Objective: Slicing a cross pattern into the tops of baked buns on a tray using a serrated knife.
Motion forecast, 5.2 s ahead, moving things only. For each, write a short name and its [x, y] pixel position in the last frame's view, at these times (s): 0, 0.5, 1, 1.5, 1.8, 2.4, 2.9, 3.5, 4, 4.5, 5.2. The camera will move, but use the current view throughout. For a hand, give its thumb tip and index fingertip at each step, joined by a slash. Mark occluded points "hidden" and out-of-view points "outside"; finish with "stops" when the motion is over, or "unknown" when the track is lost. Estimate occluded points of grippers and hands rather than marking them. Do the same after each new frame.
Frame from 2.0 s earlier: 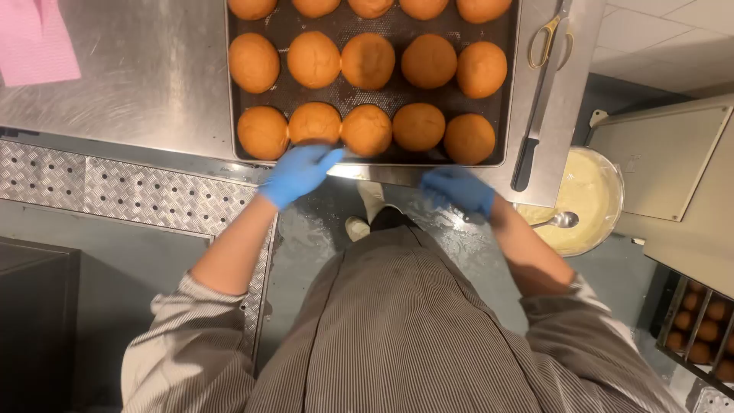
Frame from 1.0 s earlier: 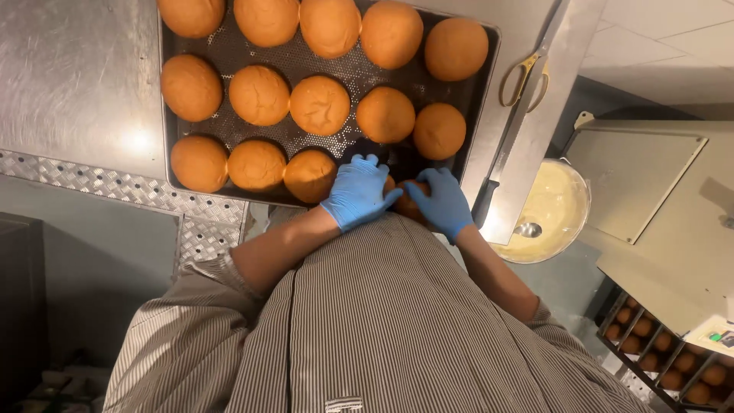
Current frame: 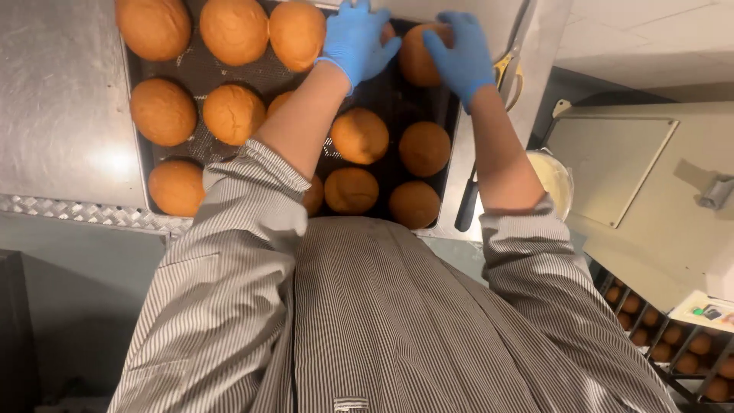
round baked bun: [153, 25] [153, 25] [153, 25] [153, 25] [153, 25] [153, 25] [153, 25] [153, 25] [153, 25] [189, 45] [217, 35]
round baked bun: [234, 30] [234, 30] [281, 30] [275, 61] [270, 52] [270, 60] stops
round baked bun: [297, 34] [297, 34] [297, 34] [312, 65] [312, 65] [328, 65] stops
round baked bun: [373, 44] [377, 61] [376, 47] [383, 71] stops
round baked bun: [427, 55] [428, 71] [445, 101] stops
round baked bun: [163, 111] [163, 111] [163, 111] [163, 111] [163, 111] [163, 111] [163, 111] [163, 111] [163, 111] [212, 119] [220, 125]
round baked bun: [233, 114] [233, 114] [233, 114] [233, 114] [233, 114] [250, 158] [285, 138] stops
round baked bun: [281, 107] [281, 107] [281, 107] [281, 107] [281, 107] [303, 153] [324, 148] stops
round baked bun: [246, 193] [246, 193] [246, 193] [246, 193] [246, 193] [246, 193] [266, 205] [259, 207] [274, 209] [266, 201] [266, 201]
round baked bun: [312, 195] [312, 195] [312, 195] [312, 195] [312, 195] [312, 195] [308, 209] [306, 212] [324, 212] [324, 205] [324, 205]
left hand: [395, 40]/[385, 8] [401, 79]/[390, 56] [277, 21]/outside [285, 67]/[266, 36] [274, 65]/[249, 25] [281, 149]/[268, 142] [293, 200]/[286, 181] [268, 245]/[259, 195] [288, 233]/[263, 179] [243, 117]/[223, 86] [233, 136]/[212, 94]
right hand: [427, 36]/[440, 19] [414, 79]/[432, 60] [350, 39]/[360, 13] [298, 81]/[304, 51] [307, 72]/[310, 45] [292, 160]/[297, 137] [293, 193]/[304, 182] [293, 224]/[297, 188] [315, 199]/[320, 175] [180, 48]/[167, 7] [210, 32]/outside

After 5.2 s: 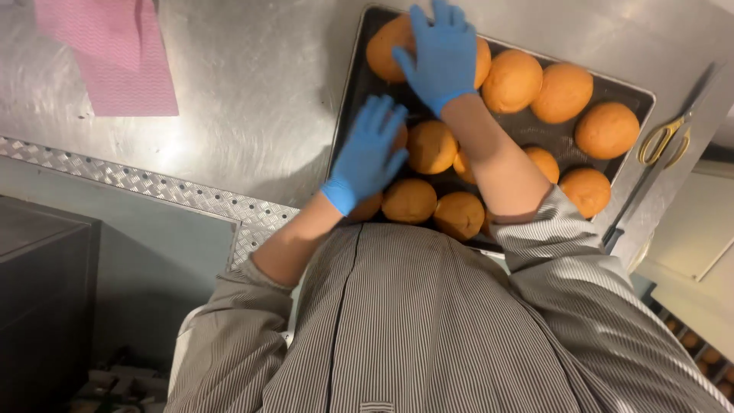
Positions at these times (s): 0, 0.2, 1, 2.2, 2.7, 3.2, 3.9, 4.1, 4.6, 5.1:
serrated knife with black handle: [645, 187] [645, 187] [645, 187] [619, 179] [624, 173] [670, 183] [593, 214] [609, 219] [618, 208] [585, 208]
round baked bun: [391, 49] [395, 65] [395, 65] [363, 66] [380, 101] [377, 111] [621, 242] [619, 234] [589, 225] [588, 220]
round baked bun: [384, 138] [428, 250] stops
round baked bun: [365, 205] [366, 200] [402, 243] [393, 300] stops
left hand: [403, 151]/[399, 110] [372, 179]/[357, 149] [357, 229]/[359, 207] [393, 87]/[379, 44] [397, 110]/[376, 80] [345, 139]/[412, 86] [613, 275]/[694, 206] [612, 269]/[675, 201] [578, 223]/[603, 216] [573, 229]/[607, 215]
right hand: [398, 49]/[413, 10] [363, 146]/[363, 105] [541, 215]/[567, 196] [583, 236]/[597, 235] [596, 240]/[601, 247] [620, 264]/[629, 264] [603, 337]/[618, 322] [612, 345]/[625, 331] [599, 336]/[607, 322] [586, 325]/[594, 315]

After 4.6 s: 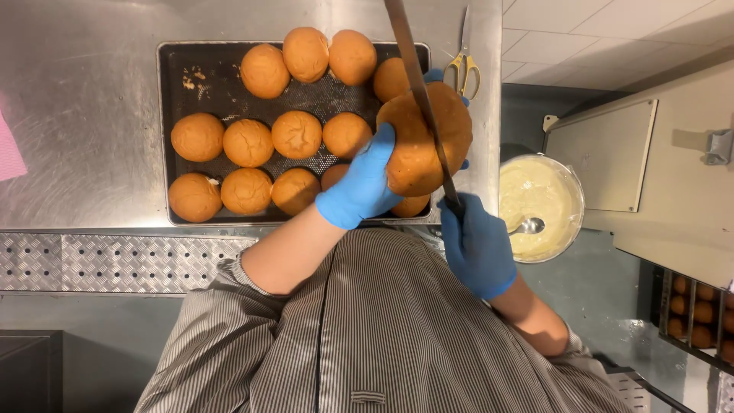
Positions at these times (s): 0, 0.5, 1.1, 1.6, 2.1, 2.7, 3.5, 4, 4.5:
serrated knife with black handle: [425, 109] [403, 119] [411, 118] [389, 121] [402, 134] [389, 135] [403, 123] [422, 111] [395, 109]
round baked bun: [424, 138] [410, 128] [384, 113] [374, 104] [391, 119] [377, 122] [380, 105] [422, 132] [398, 119]
left hand: [385, 124]/[417, 119] [365, 121]/[410, 113] [341, 103]/[394, 92] [331, 93]/[384, 78] [341, 106]/[401, 88] [315, 88]/[385, 86] [336, 92]/[381, 73] [383, 119]/[407, 109] [362, 112]/[407, 115]
right hand: [447, 218]/[450, 203] [433, 212]/[439, 202] [458, 224]/[460, 214] [448, 231]/[454, 222] [444, 237]/[450, 228] [457, 223]/[463, 211] [441, 233]/[446, 225] [438, 218]/[444, 213] [427, 212]/[434, 209]

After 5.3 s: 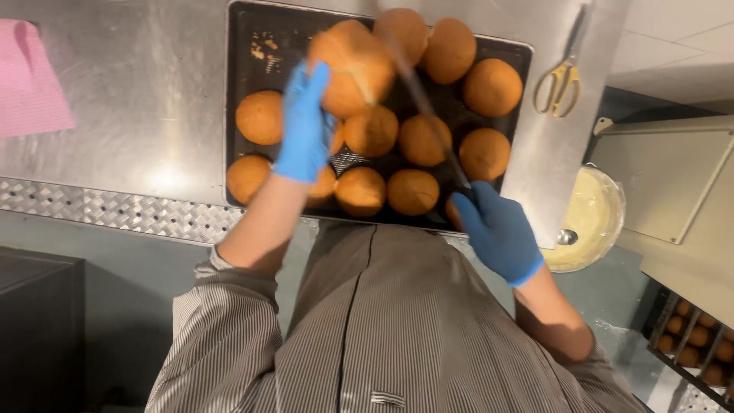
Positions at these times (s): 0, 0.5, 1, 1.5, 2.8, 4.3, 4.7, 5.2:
serrated knife with black handle: [424, 109] [514, 91] [568, 119] [628, 127] [519, 118] [491, 123] [521, 127] [525, 128]
round baked bun: [350, 68] [262, 25] stops
round baked bun: [331, 52] [331, 52] [331, 52] [353, 44] [542, 133] [524, 150] [520, 131] [522, 159]
round baked bun: [400, 36] [400, 36] [453, 71] [441, 86] stops
left hand: [320, 68]/[325, 50] [362, 68]/outside [438, 120]/[442, 50] [357, 76]/[335, 22] [471, 106]/[512, 108] [437, 99]/[500, 124] [463, 84]/[515, 98] [476, 129]/[521, 139]
right hand: [455, 200]/[464, 199] [505, 188]/[504, 200] [534, 213]/[528, 221] [553, 214]/[557, 219] [514, 235]/[520, 226] [507, 240]/[509, 233] [519, 247]/[521, 240] [515, 238]/[520, 237]

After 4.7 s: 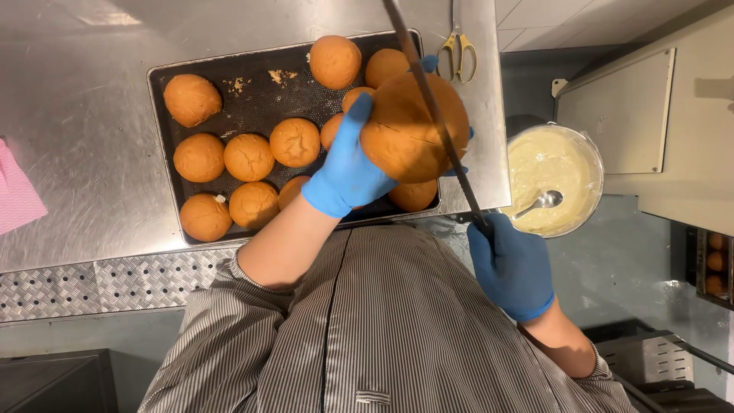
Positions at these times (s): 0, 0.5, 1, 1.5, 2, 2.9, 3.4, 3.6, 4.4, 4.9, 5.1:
serrated knife with black handle: [437, 118] [441, 117] [422, 142] [418, 135] [465, 111] [432, 128] [404, 118] [391, 109] [487, 101] [480, 94] [394, 99]
round baked bun: [415, 127] [439, 149] [414, 124] [421, 135] [403, 120] [424, 119] [385, 102] [314, 87] [211, 80] stops
round baked bun: [335, 62] [335, 62] [335, 62] [335, 62] [335, 62] [335, 62] [335, 62] [335, 62] [322, 57] [339, 59] [367, 96]
left hand: [362, 99]/[420, 95] [397, 133]/[447, 127] [353, 106]/[409, 85] [364, 127]/[417, 119] [346, 103]/[403, 68] [382, 110]/[415, 101] [357, 109]/[358, 84] [280, 83]/[280, 69] [326, 96]/[306, 32] [297, 55]/[338, 39] [309, 68]/[371, 45]
right hand: [473, 230]/[475, 222] [467, 222]/[473, 220] [464, 243]/[471, 236] [456, 234]/[461, 228] [485, 245]/[485, 234] [458, 237]/[462, 230] [434, 202]/[442, 195] [429, 200]/[432, 191] [481, 195]/[481, 206] [472, 204]/[469, 201] [433, 208]/[438, 202]

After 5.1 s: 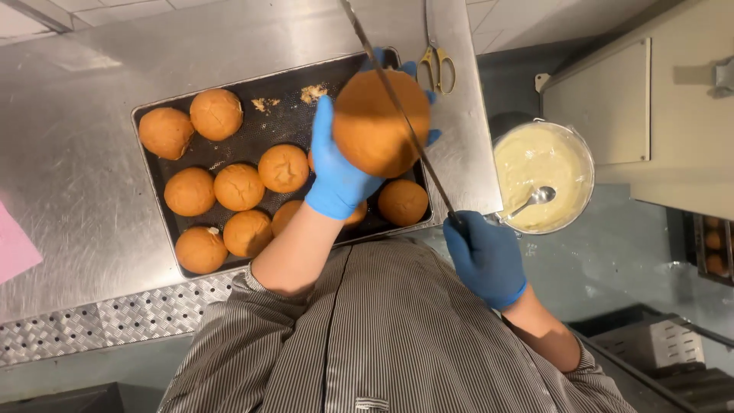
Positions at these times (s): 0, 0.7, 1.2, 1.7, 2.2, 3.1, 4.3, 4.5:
serrated knife with black handle: [405, 118] [419, 143] [423, 121] [418, 142] [430, 125] [412, 167] [421, 133] [444, 118]
round baked bun: [381, 122] [399, 121] [440, 156] [415, 142] [432, 149] [428, 195] [401, 120] [443, 142]
left hand: [321, 96]/[381, 68] [364, 132]/[399, 107] [398, 166]/[437, 141] [363, 124]/[410, 115] [384, 141]/[425, 122] [368, 166]/[415, 128] [348, 101]/[398, 64] [403, 133]/[434, 121]
right hand: [450, 226]/[454, 219] [465, 246]/[468, 235] [458, 233]/[462, 230] [474, 234]/[481, 228] [471, 233]/[478, 231] [470, 261]/[473, 256] [465, 245]/[468, 236] [462, 224]/[467, 219]

